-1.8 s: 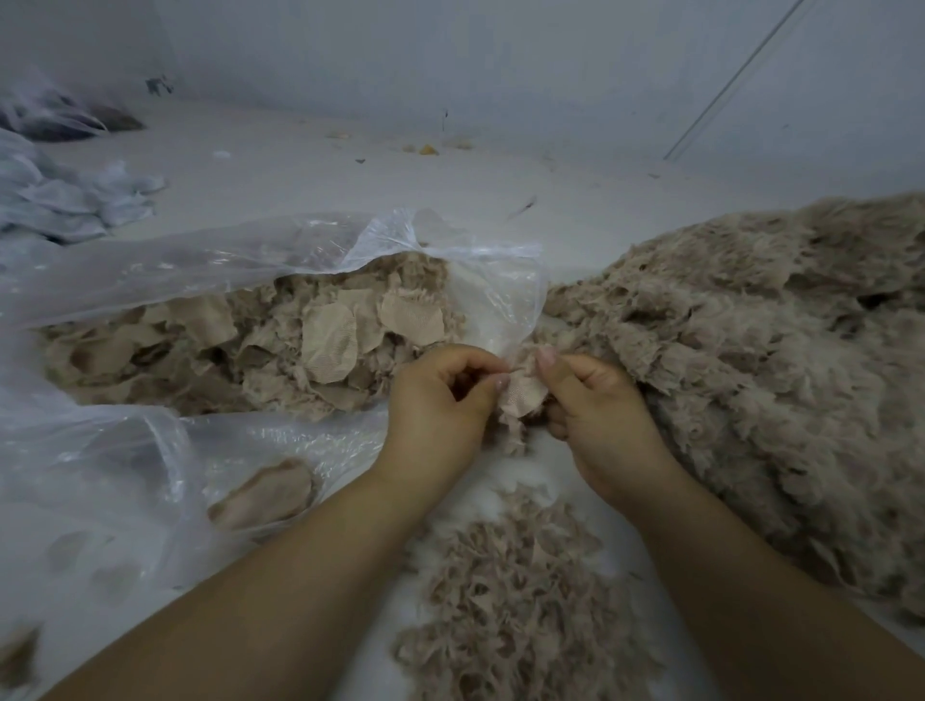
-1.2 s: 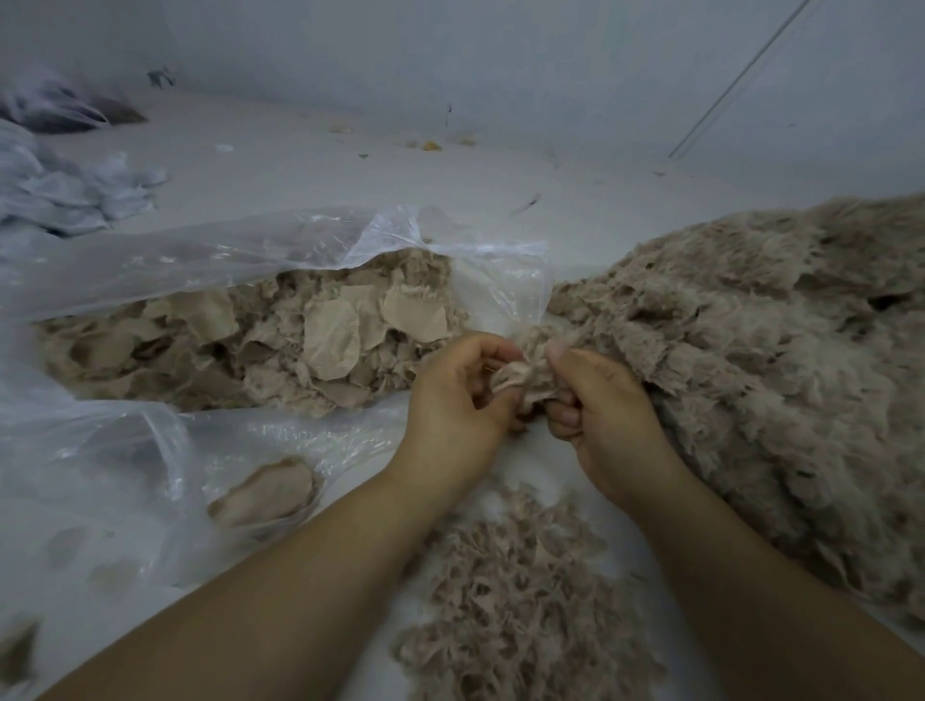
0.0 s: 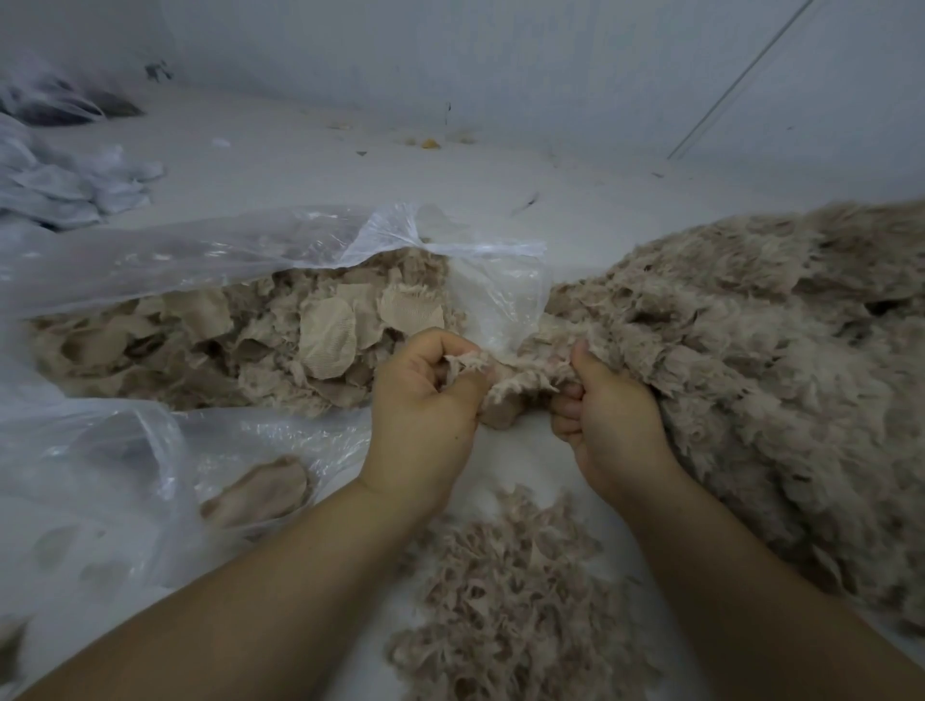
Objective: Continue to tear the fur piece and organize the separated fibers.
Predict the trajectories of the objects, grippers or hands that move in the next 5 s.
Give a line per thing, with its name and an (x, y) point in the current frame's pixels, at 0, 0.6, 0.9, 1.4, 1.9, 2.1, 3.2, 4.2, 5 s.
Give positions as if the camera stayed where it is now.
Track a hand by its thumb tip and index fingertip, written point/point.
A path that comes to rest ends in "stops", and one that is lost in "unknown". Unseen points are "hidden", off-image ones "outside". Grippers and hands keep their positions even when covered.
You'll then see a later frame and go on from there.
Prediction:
beige fur patch: (503, 376) (484, 368) (501, 371) (517, 375) (525, 384) (526, 383) (516, 391) (500, 394) (425, 299)
left hand: (484, 363)/(485, 369) (480, 366)/(478, 353) (483, 367)/(494, 362) (496, 362)/(511, 385) (501, 365)/(505, 389) (521, 392)/(510, 395) (479, 361)/(498, 384) (476, 341)/(487, 371) (507, 392)/(520, 406)
right hand: (569, 341)/(582, 386) (626, 311)/(552, 334) (551, 354)/(569, 385) (514, 367)/(515, 394) (529, 360)/(524, 381) (540, 350)/(548, 386) (542, 348)/(554, 392) (519, 363)/(539, 408) (540, 343)/(528, 404)

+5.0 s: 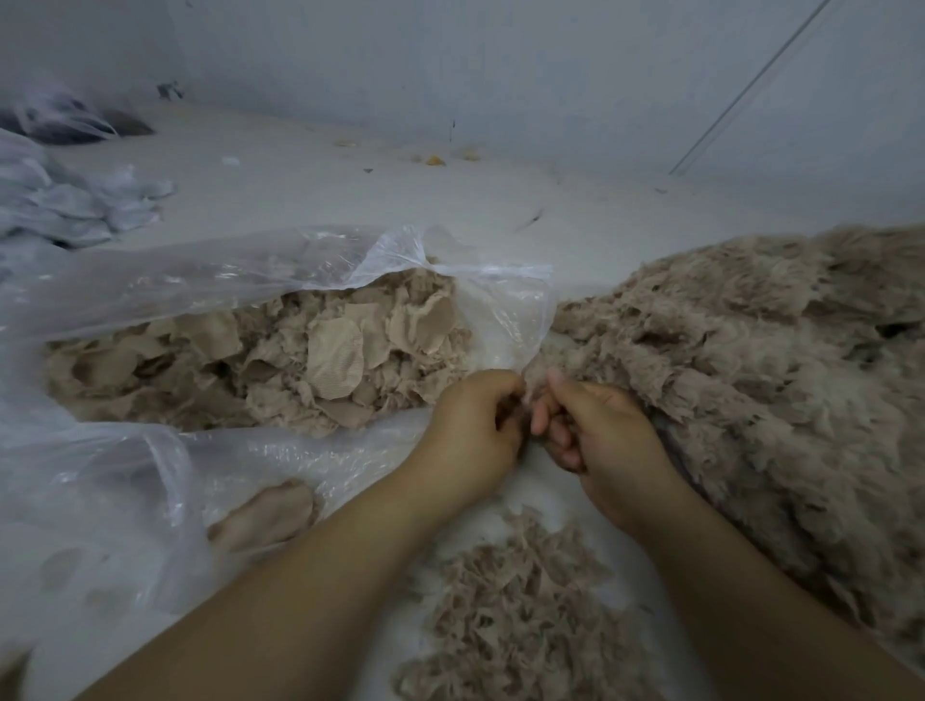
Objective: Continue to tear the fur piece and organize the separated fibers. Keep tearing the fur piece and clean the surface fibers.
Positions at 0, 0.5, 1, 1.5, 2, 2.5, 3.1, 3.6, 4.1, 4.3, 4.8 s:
beige fur patch: hidden (528, 404) (532, 406) (544, 408) (517, 384) (515, 397) (515, 400) (515, 412) (502, 403) stops
left hand: (514, 413)/(527, 427) (515, 417)/(522, 391) (510, 386)/(515, 375) (560, 435)/(553, 422) (501, 384)/(514, 378) (515, 386)/(519, 393) (531, 391)/(526, 392) (523, 387)/(517, 389) (467, 357)/(471, 368) (466, 359)/(472, 372) (485, 366)/(486, 363)
right hand: (547, 364)/(536, 426) (537, 378)/(542, 410) (533, 383)/(529, 403) (559, 366)/(560, 393) (558, 366)/(556, 385) (541, 378)/(545, 391) (544, 375)/(542, 387) (539, 379)/(538, 395) (566, 372)/(564, 386) (564, 373)/(566, 389) (555, 361)/(563, 364)

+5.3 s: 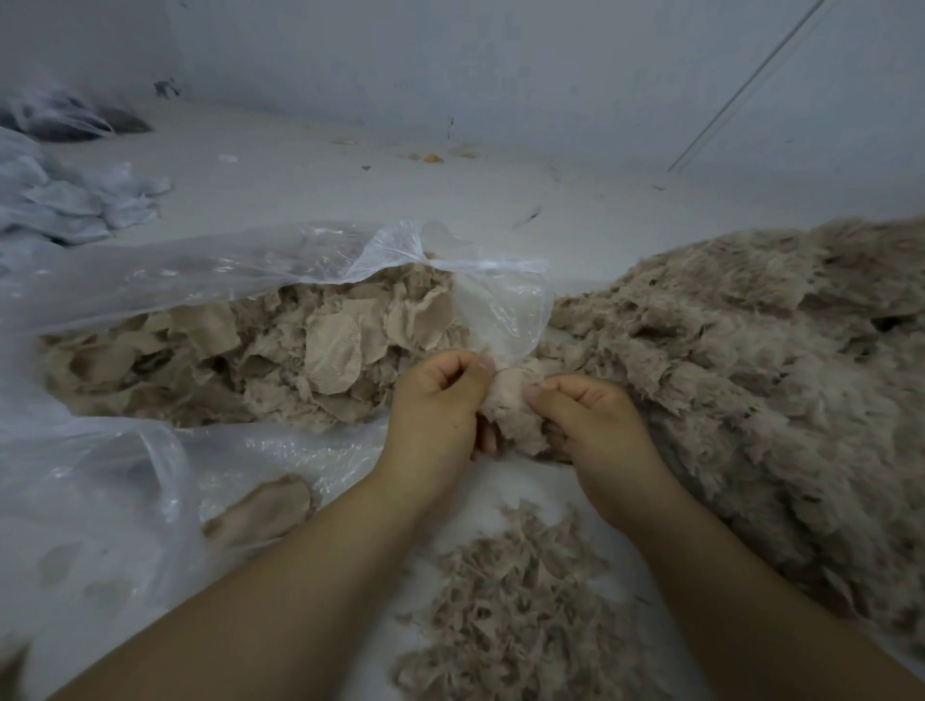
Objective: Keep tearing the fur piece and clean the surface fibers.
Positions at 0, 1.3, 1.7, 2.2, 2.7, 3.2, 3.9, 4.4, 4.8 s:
beige fur patch: (515, 403) (527, 399) (528, 407) (529, 393) (537, 393) (534, 379) (542, 389) (534, 387) (534, 408)
left hand: (488, 356)/(500, 389) (502, 365)/(500, 395) (493, 348)/(495, 402) (492, 367)/(495, 401) (539, 410)/(497, 426) (506, 404)/(502, 415) (508, 392)/(500, 395) (494, 375)/(487, 358) (534, 395)/(531, 383)
right hand: (526, 389)/(518, 416) (544, 377)/(545, 413) (540, 378)/(512, 394) (554, 366)/(546, 394) (554, 364)/(570, 407) (569, 348)/(554, 385) (562, 356)/(528, 386) (547, 361)/(535, 398) (542, 361)/(508, 405)

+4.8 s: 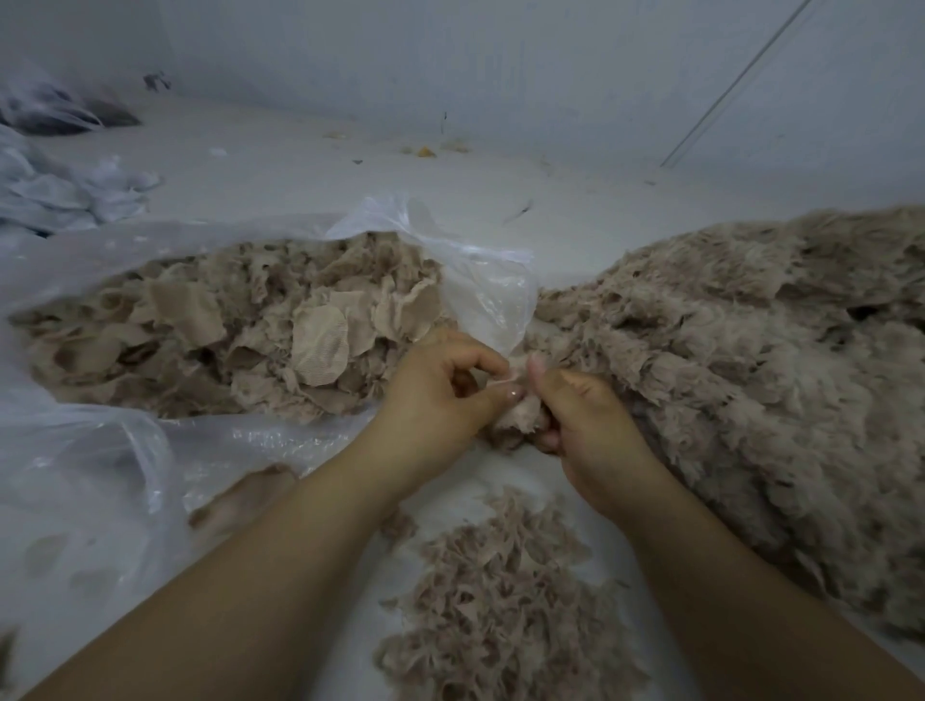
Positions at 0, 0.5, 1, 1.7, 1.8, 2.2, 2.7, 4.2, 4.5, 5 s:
beige fur patch: (517, 397) (494, 371) (438, 340) (423, 308) (423, 308) (423, 308) (423, 308) hidden hidden hidden
beige fur patch: hidden (505, 411) (505, 411) (505, 411) (527, 400) (545, 357) (557, 364) (531, 443) (533, 409) (516, 420)
left hand: (518, 385)/(515, 373) (480, 350)/(468, 375) (431, 324)/(427, 344) (482, 338)/(467, 348) (517, 367)/(476, 396) (511, 347)/(529, 356) (505, 366)/(491, 380) (483, 333)/(496, 356) (549, 503)/(489, 496) (486, 358)/(498, 377)
right hand: (525, 351)/(492, 395) (519, 374)/(506, 400) (506, 399)/(500, 403) (564, 360)/(536, 390) (569, 356)/(537, 390) (551, 354)/(537, 369) (552, 351)/(551, 360) (514, 405)/(493, 404) (527, 379)/(519, 399) (511, 387)/(503, 414)

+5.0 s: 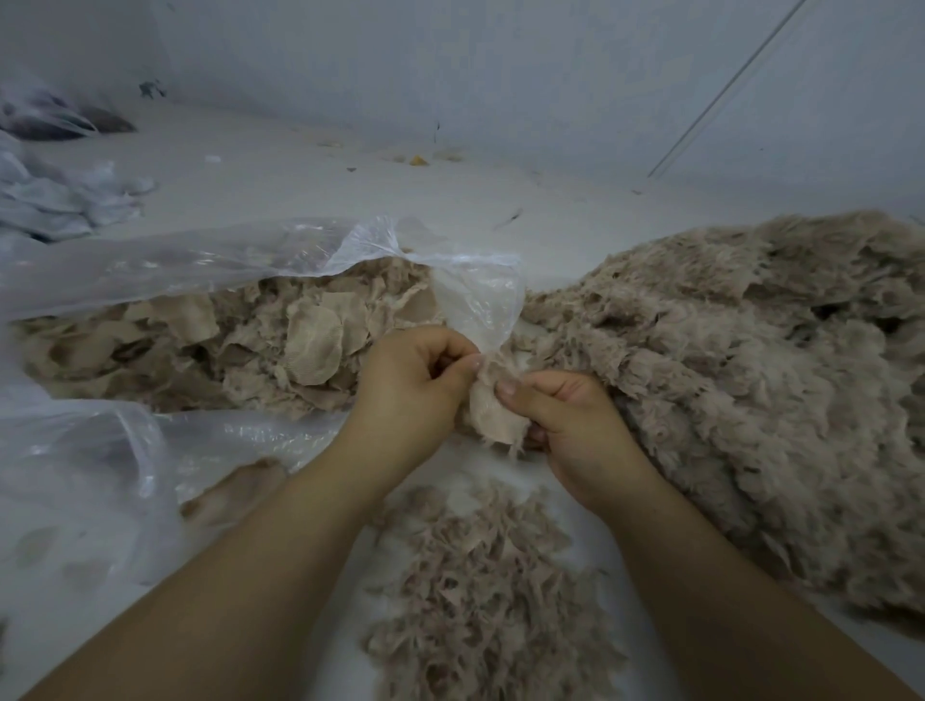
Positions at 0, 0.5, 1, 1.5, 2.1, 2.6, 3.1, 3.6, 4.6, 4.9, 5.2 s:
beige fur patch: (496, 408) (503, 403) (514, 387) (518, 375) (416, 304) (416, 291) (402, 303) stops
beige fur patch: hidden hidden (473, 408) (473, 408) (473, 408) (473, 408) (473, 408) (488, 397) (512, 388) (505, 398) (511, 407)
left hand: (472, 355)/(483, 373) (527, 380)/(494, 365) (447, 337)/(455, 349) (511, 384)/(479, 398) (388, 305)/(403, 298) (404, 372)/(403, 367) (424, 362)/(422, 362) (473, 392)/(454, 395) (504, 357)/(484, 365) (491, 367)/(483, 363) (503, 382)/(497, 329)
right hand: (496, 383)/(489, 409) (503, 379)/(497, 414) (517, 372)/(517, 392) (519, 361)/(516, 393) (512, 368)/(493, 381) (512, 364)/(492, 378) (510, 366)/(493, 381) (516, 362)/(493, 377) (514, 370)/(516, 394) (516, 386)/(509, 396) (521, 401)/(504, 400)

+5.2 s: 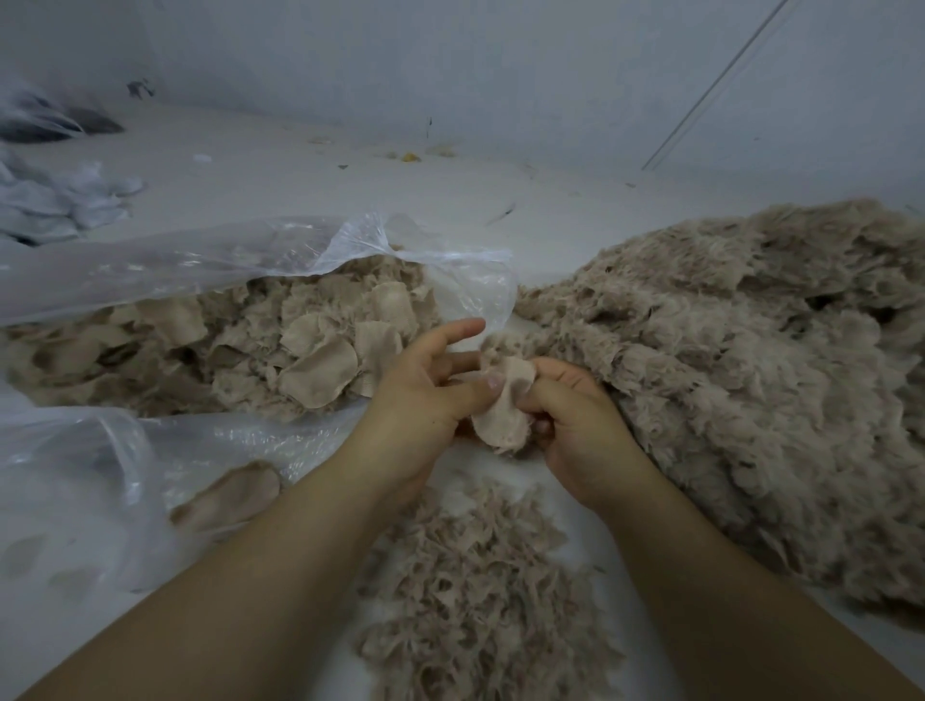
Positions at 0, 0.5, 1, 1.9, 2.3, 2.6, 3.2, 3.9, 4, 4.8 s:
beige fur patch: (504, 405) (508, 414) (515, 407) (487, 400) (499, 381) (381, 312) stops
beige fur patch: hidden hidden hidden hidden hidden (486, 400) (489, 402) (484, 371) (483, 375) (486, 426)
left hand: (496, 379)/(490, 325) (490, 386)/(529, 343) (471, 364)/(498, 366) (465, 344)/(479, 379) (487, 370)/(483, 340) (366, 318)/(362, 345) (461, 389)/(476, 391) (512, 377)/(487, 379) (509, 381)/(490, 375) (493, 356)/(500, 383)
right hand: (516, 398)/(497, 397) (493, 384)/(481, 405) (522, 388)/(527, 407) (494, 372)/(468, 398) (510, 352)/(487, 387) (530, 347)/(498, 368) (534, 347)/(500, 360) (492, 371)/(482, 383) (491, 371)/(481, 381) (481, 393)/(474, 401)

